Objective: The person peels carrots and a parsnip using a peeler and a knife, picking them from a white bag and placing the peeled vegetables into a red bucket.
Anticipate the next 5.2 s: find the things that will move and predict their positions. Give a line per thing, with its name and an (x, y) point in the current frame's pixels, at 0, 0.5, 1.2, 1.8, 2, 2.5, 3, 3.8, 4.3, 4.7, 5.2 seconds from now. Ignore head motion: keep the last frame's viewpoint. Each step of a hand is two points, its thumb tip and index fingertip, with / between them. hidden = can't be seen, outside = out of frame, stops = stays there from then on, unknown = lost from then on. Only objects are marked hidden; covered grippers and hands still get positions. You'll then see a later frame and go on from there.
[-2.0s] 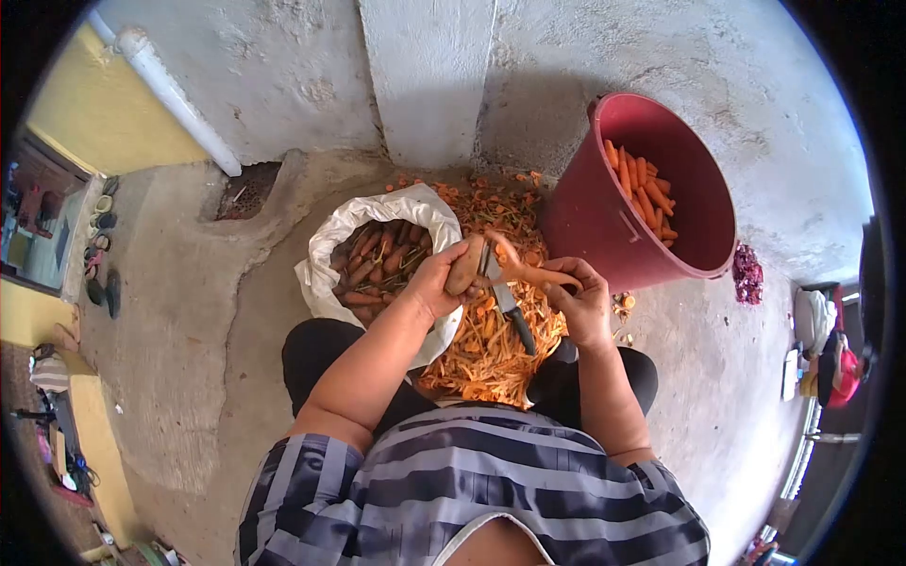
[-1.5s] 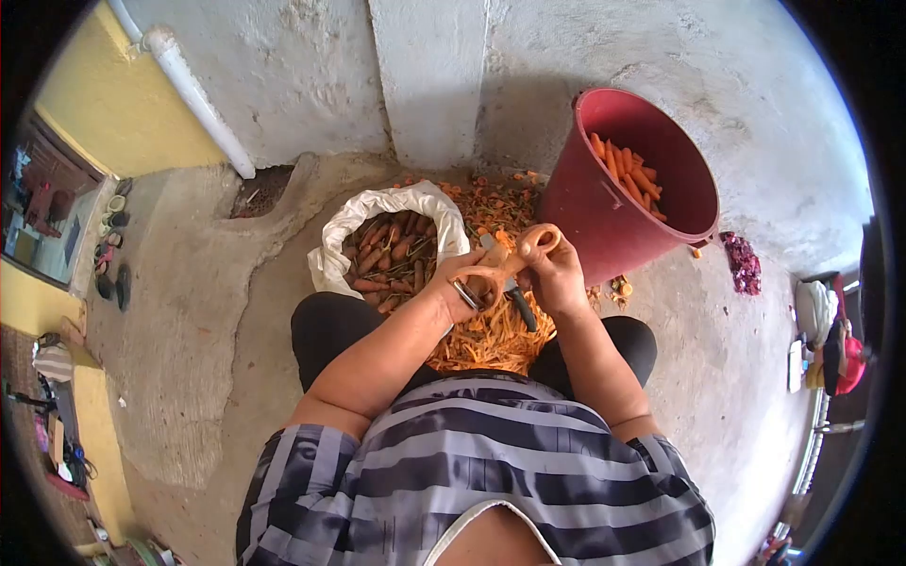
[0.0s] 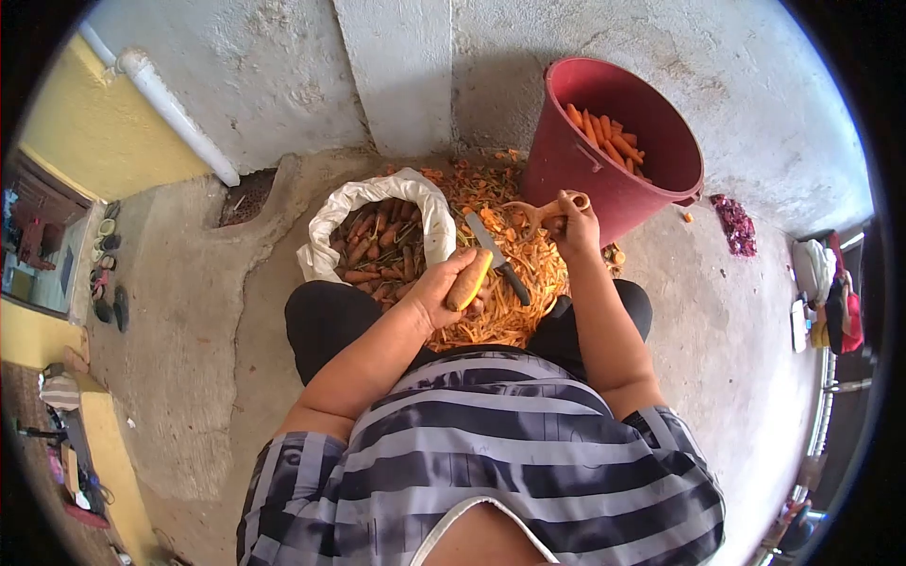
orange Y-shaped peeler: (538, 214) (485, 250) (486, 255) (491, 246) (532, 226) (522, 225) (511, 236) (532, 220) (528, 222) (525, 221) (520, 227)
right hand: (562, 193)/(564, 194) (500, 215)/(494, 219) (504, 217)/(498, 220) (507, 210)/(504, 214) (549, 202)/(546, 203) (542, 203)/(540, 203) (533, 209)/(531, 208) (556, 198)/(553, 198) (550, 201)/(551, 202) (546, 200)/(544, 201) (542, 203)/(541, 202)

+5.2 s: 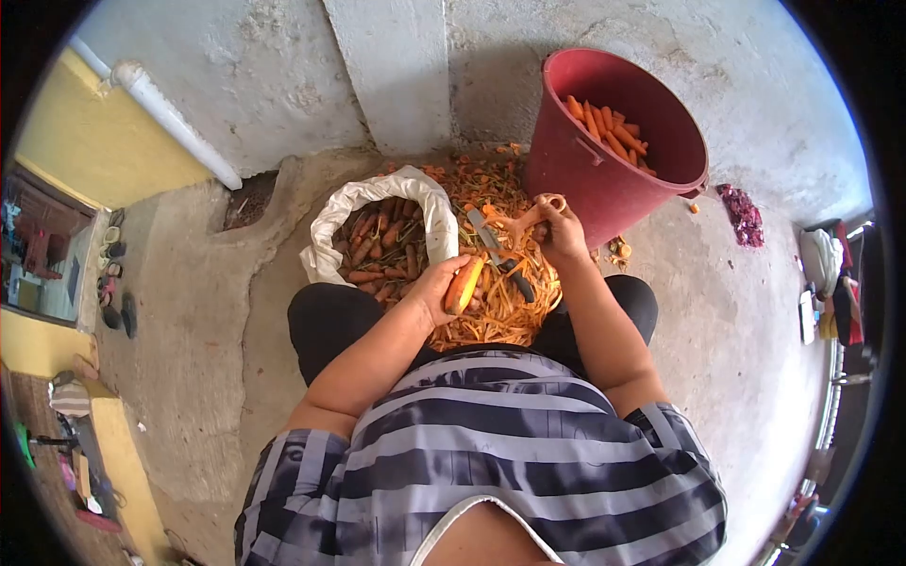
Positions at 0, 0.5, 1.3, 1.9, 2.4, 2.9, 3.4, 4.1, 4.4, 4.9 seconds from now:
orange Y-shaped peeler: (518, 225) (517, 224) (514, 221) (526, 225) (515, 250) hidden hidden hidden hidden hidden
black-handled knife: (508, 263) (508, 263) (508, 263) (508, 263) (503, 252) (498, 225) (513, 229) (499, 247) (520, 244) (504, 247)
short thick carrot: (463, 284) (465, 282) (467, 283) (454, 275) (453, 241) (455, 226) (490, 238) (475, 241) (465, 254) (467, 260)
left hand: (467, 254)/(480, 266) (464, 252)/(481, 262) (468, 251)/(483, 263) (452, 248)/(466, 260) (458, 231)/(461, 231) (469, 232)/(465, 222) (495, 248)/(495, 228) (483, 248)/(476, 236) (469, 228)/(473, 234) (466, 233)/(479, 231)
right hand: (540, 200)/(539, 199) (541, 199)/(541, 200) (530, 196)/(530, 197) (541, 213)/(539, 216) (513, 264)/(514, 253) (490, 243)/(500, 243) (491, 251)/(506, 244) (487, 247)/(497, 267) (489, 269)/(513, 244) (476, 272)/(508, 252)

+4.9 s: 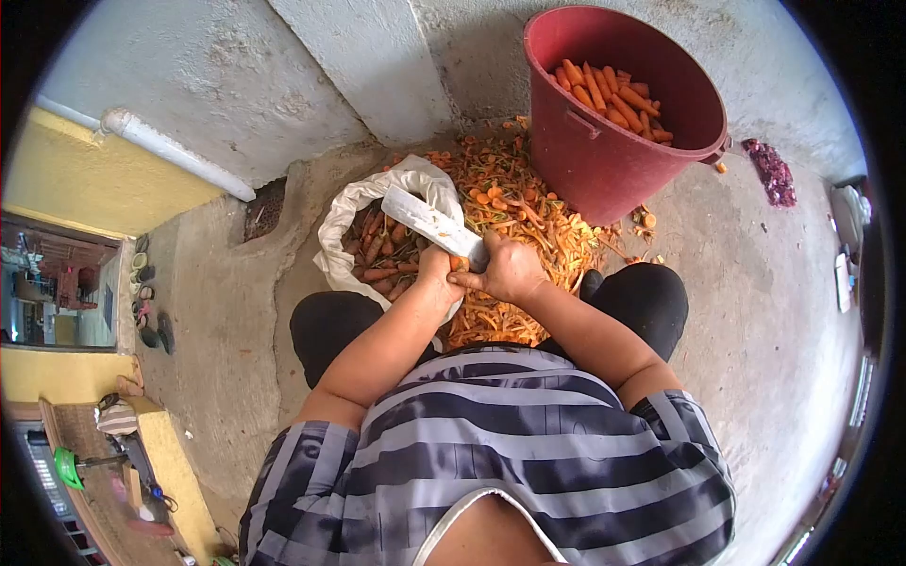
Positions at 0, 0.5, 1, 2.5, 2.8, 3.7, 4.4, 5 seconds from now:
orange Y-shaped peeler: hidden hidden (488, 237) (468, 192) (422, 201) (434, 50) (589, 196) (551, 196)
black-handled knife: (478, 255) (487, 243) (484, 241) (471, 187) (426, 192) (431, 71) (610, 213) (566, 192)
short thick carrot: (456, 262) (467, 244) (461, 256) hidden hidden hidden hidden hidden
white bag of carrots: (389, 243) (389, 243) (389, 243) (394, 242) (399, 252) (372, 189) (490, 252) (489, 253)
left hand: (451, 234)/(465, 230) (476, 255)/(462, 248) (468, 263)/(452, 268) (337, 224)/(324, 233) (353, 262)/(349, 273) (262, 107)/(284, 92) (381, 190)/(402, 197) (421, 216)/(419, 217)
right hand: (454, 282)/(493, 253) (481, 228)/(490, 264) (471, 238)/(490, 254) (469, 204)/(483, 201) (424, 210)/(446, 201) (421, 90)/(425, 87) (601, 226)/(615, 216) (561, 215)/(574, 197)

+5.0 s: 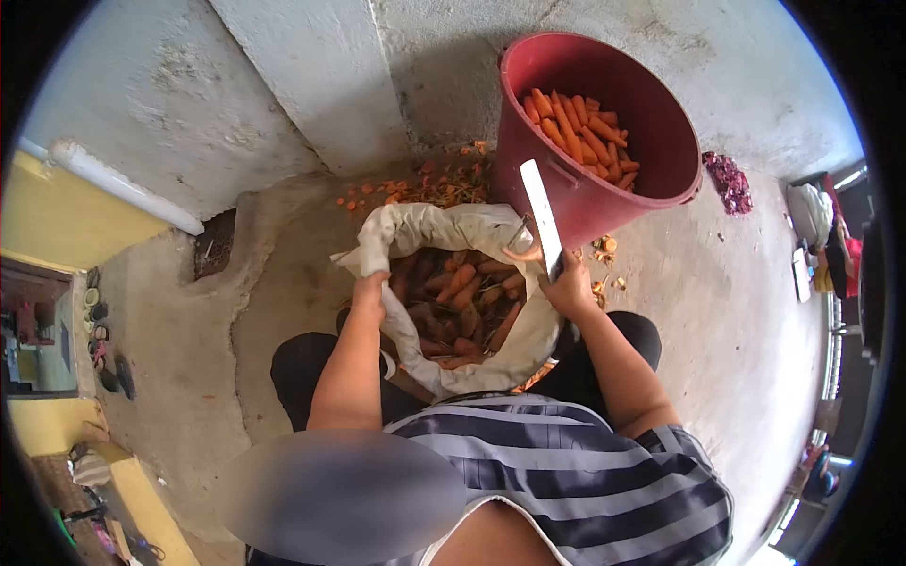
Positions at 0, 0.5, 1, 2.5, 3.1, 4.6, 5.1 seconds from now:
orange Y-shaped peeler: (531, 255) (636, 245) (687, 201) (579, 269) (497, 321) (528, 260) (501, 235)
black-handled knife: (553, 260) (645, 261) (653, 240) (600, 277) (516, 321) (548, 264) (497, 267)
white bag of carrots: (456, 297) (537, 251) (504, 276) (507, 255) (504, 260) (492, 266) (492, 266)
large carrot with green stems: hidden hidden (521, 227) (521, 227) (521, 227) (501, 223) (327, 321)
left hand: (389, 270)/(385, 268) (437, 144)/(461, 130) (496, 195)/(491, 195) (408, 213)/(383, 218) (462, 242)/(452, 222) (483, 249)/(476, 220) (302, 286)/(320, 278)
right hand: (541, 276)/(554, 255) (637, 266)/(649, 259) (667, 204)/(675, 220) (590, 274)/(603, 268) (520, 323)/(531, 309) (547, 247)/(548, 248) (472, 264)/(485, 258)

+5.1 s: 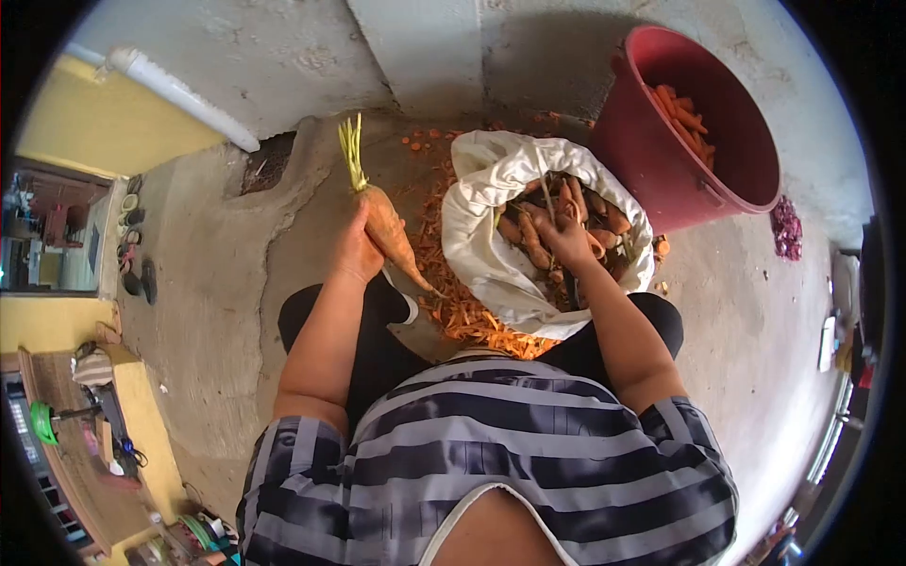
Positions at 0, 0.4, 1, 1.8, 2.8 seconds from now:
orange Y-shaped peeler: (566, 202) (569, 227) (569, 227) (453, 205) (359, 151)
black-handled knife: (555, 233) (504, 275) (530, 269) stops
large carrot with green stems: (388, 231) (366, 246) (363, 204) (314, 203) (328, 237)
left hand: (362, 201)/(380, 199) (347, 219)/(365, 211) (347, 196)/(347, 195) (309, 203)/(332, 197) (318, 228)/(347, 231)
right hand: (536, 220)/(548, 219) (475, 277)/(500, 290) (572, 240)/(588, 229) (485, 184)/(483, 185) (353, 121)/(369, 127)

